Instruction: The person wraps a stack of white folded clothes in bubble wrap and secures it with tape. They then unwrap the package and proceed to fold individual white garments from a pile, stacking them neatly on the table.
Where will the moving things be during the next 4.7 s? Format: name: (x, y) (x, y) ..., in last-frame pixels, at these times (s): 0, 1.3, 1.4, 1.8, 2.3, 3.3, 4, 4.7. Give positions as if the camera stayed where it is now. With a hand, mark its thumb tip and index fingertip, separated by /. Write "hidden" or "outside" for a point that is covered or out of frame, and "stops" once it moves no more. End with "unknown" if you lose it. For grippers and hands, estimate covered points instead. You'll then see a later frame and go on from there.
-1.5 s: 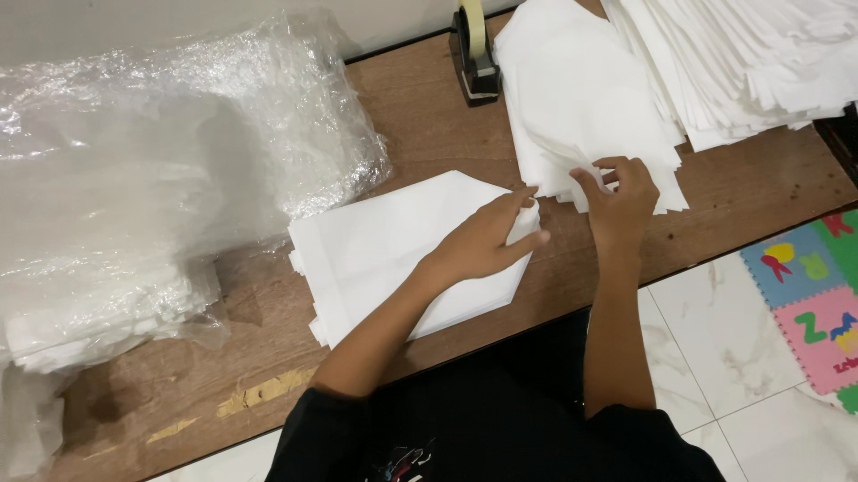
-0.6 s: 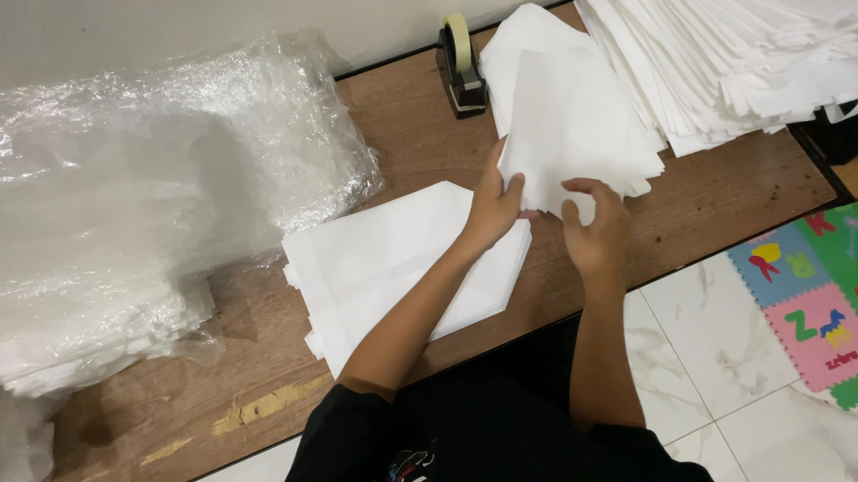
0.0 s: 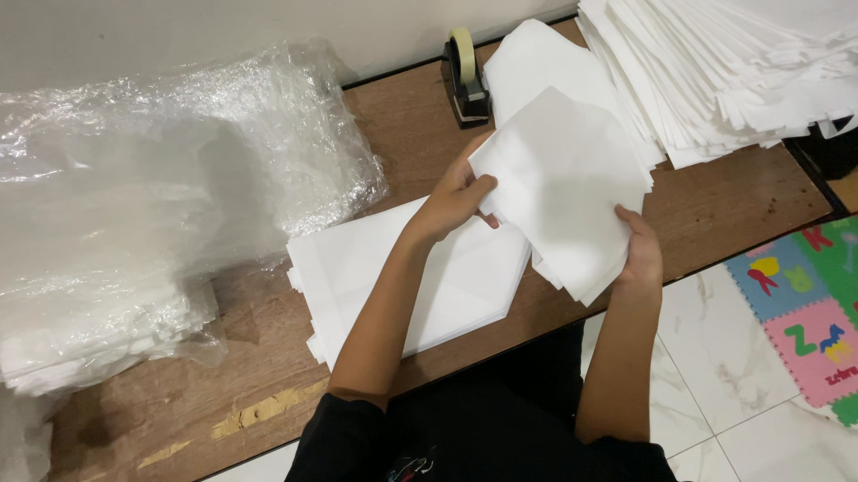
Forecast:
white fabric tote bag: (563, 190) (549, 180) (547, 189) (488, 199) (414, 195) (440, 282) (409, 270) (412, 269)
left hand: (493, 180)/(502, 131) (407, 243)/(430, 206) (402, 251)/(421, 218) (332, 230)/(324, 217) (297, 223)/(250, 219) (331, 285)/(330, 295) (307, 283)/(281, 276) (441, 355)/(456, 310)
right hand: (615, 205)/(612, 202) (616, 200)/(631, 171) (611, 197)/(619, 166) (587, 201)/(599, 158) (538, 218)/(534, 187) (549, 248)/(546, 222) (524, 234)/(529, 214) (517, 223)/(525, 206)

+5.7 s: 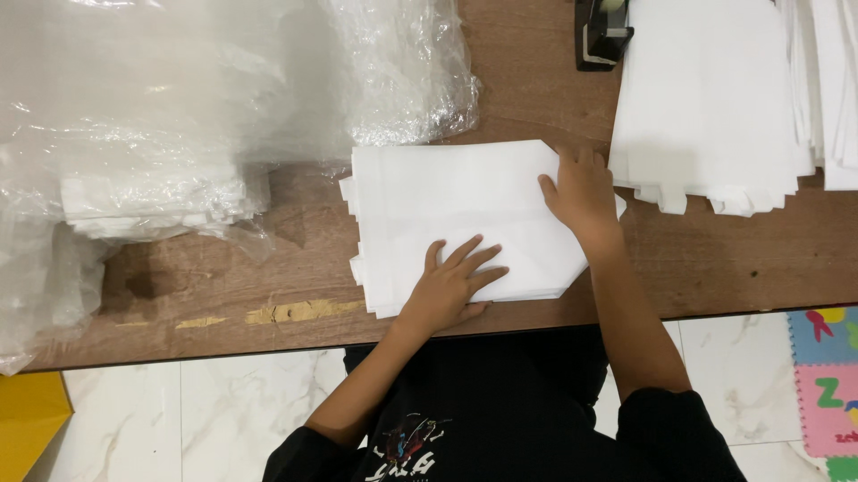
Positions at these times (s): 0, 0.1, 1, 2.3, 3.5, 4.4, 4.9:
white fabric tote bag: (705, 94) (705, 94) (705, 94) (705, 94) (727, 82) (803, 108) (808, 120)
left hand: (484, 304)/(500, 273) (484, 306)/(502, 272) (482, 307)/(502, 274) (480, 305)/(500, 271) (479, 306)/(501, 273) (547, 303)/(561, 253) (647, 274)/(625, 167)
right hand: (545, 176)/(562, 153) (535, 170)/(545, 139) (514, 168)/(513, 129) (621, 170)/(629, 139) (668, 167)/(693, 147) outside outside/(824, 143)

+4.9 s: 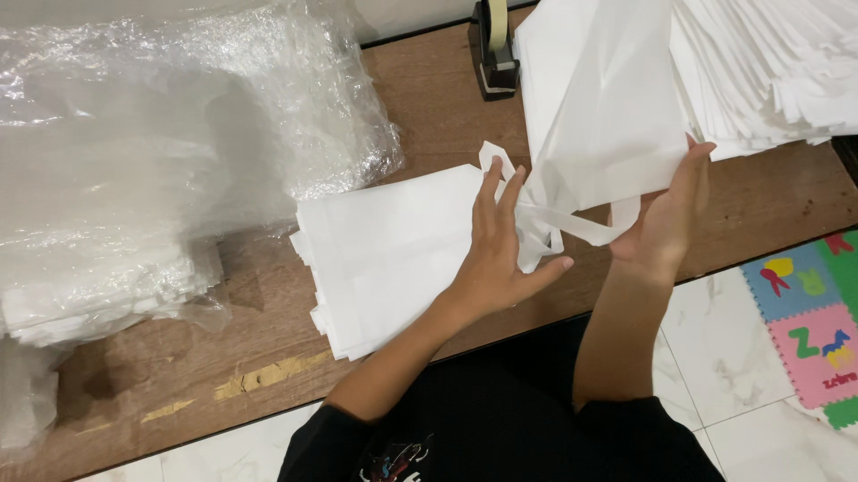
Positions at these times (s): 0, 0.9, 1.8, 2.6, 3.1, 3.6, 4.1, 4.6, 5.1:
white fabric tote bag: (617, 107) (559, 138) (548, 150) (490, 192) (482, 198) (448, 180) (424, 203) (443, 238) (426, 248)
left hand: (571, 260)/(523, 171) (551, 243)/(559, 194) (506, 230)/(526, 191) (441, 217)/(458, 204) (397, 213)/(417, 179) (300, 244)/(347, 194) (338, 277)/(338, 246) (377, 330)/(378, 315) (341, 348)/(285, 325)
right hand: (717, 143)/(676, 120) (610, 184)/(606, 173) (607, 210)/(609, 191) (624, 171)/(626, 156) (589, 177)/(604, 158) (576, 183)/(579, 162) (531, 212)/(546, 166) (548, 214)/(556, 202) (541, 232)/(561, 214)

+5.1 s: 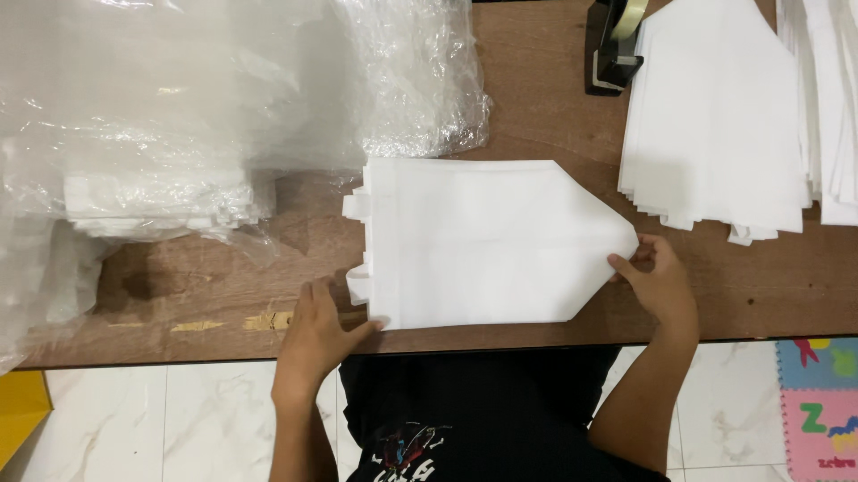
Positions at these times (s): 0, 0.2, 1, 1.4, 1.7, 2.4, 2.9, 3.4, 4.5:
left hand: (384, 321)/(331, 282) (410, 343)/(379, 254) (439, 331)/(465, 267) (429, 333)/(445, 267) (426, 333)/(447, 266) (396, 319)/(431, 261) (426, 340)/(428, 264) (437, 291)/(428, 238) (524, 252)/(541, 206)
right hand: (613, 255)/(636, 241) (612, 253)/(633, 234) (483, 207)/(483, 171) (443, 187)/(460, 165) (435, 196)/(450, 154) (385, 189)/(385, 157) (436, 197)/(439, 162) (550, 225)/(567, 186) (666, 222)/(685, 179)

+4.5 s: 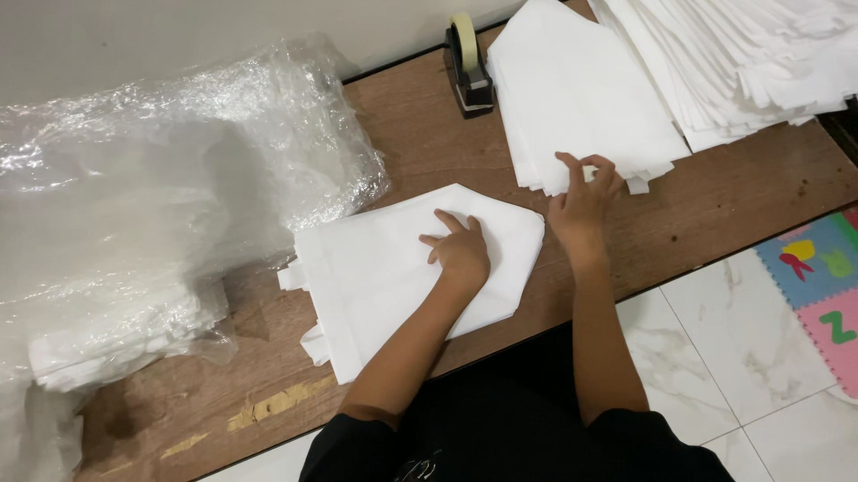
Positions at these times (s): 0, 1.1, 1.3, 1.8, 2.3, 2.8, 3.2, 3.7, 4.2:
white fabric tote bag: (579, 96) (593, 144) (592, 148) (615, 140) (534, 215) (461, 236) (431, 266) (419, 273) (416, 273)
left hand: (464, 269)/(466, 224) (586, 249)/(576, 183) (569, 221)/(558, 187) (517, 208)/(538, 188) (430, 225)/(432, 193) (348, 295)/(341, 282) (341, 316)/(342, 295) (332, 298)/(300, 272) (375, 269)/(349, 238)
right hand: (566, 199)/(562, 159) (576, 177)/(582, 175) (566, 191)/(559, 184) (644, 173)/(688, 163) (627, 183)/(632, 152) (552, 203)/(553, 174) (508, 242)/(517, 192) (523, 236)/(528, 211) (464, 241)/(469, 213)

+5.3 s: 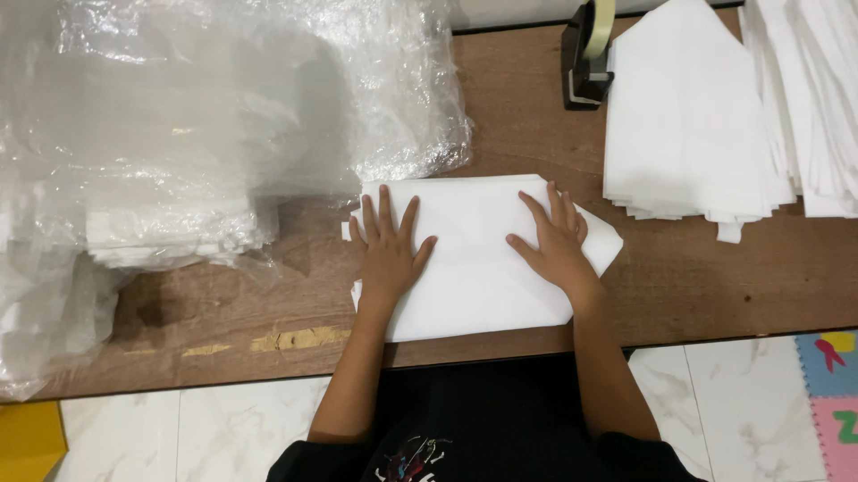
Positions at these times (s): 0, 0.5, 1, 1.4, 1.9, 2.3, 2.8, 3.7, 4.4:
white fabric tote bag: (689, 114) (689, 114) (689, 114) (689, 114) (742, 126) (794, 155) (755, 201) (692, 267) (504, 254)
left hand: (436, 236)/(415, 200) (437, 237)/(413, 199) (536, 320)/(535, 262) (535, 319)/(521, 265) (536, 318)/(521, 264) (614, 317)/(611, 237) (644, 238)/(661, 184) (559, 232)/(568, 231) (344, 289)/(405, 260)
right hand: (508, 236)/(521, 197) (572, 236)/(563, 221) (574, 231)/(564, 217) (603, 209)/(626, 178) (680, 191)/(679, 191) (792, 212)/(765, 204) (709, 235)/(671, 222) (783, 258)/(816, 235) (626, 253)/(645, 233)

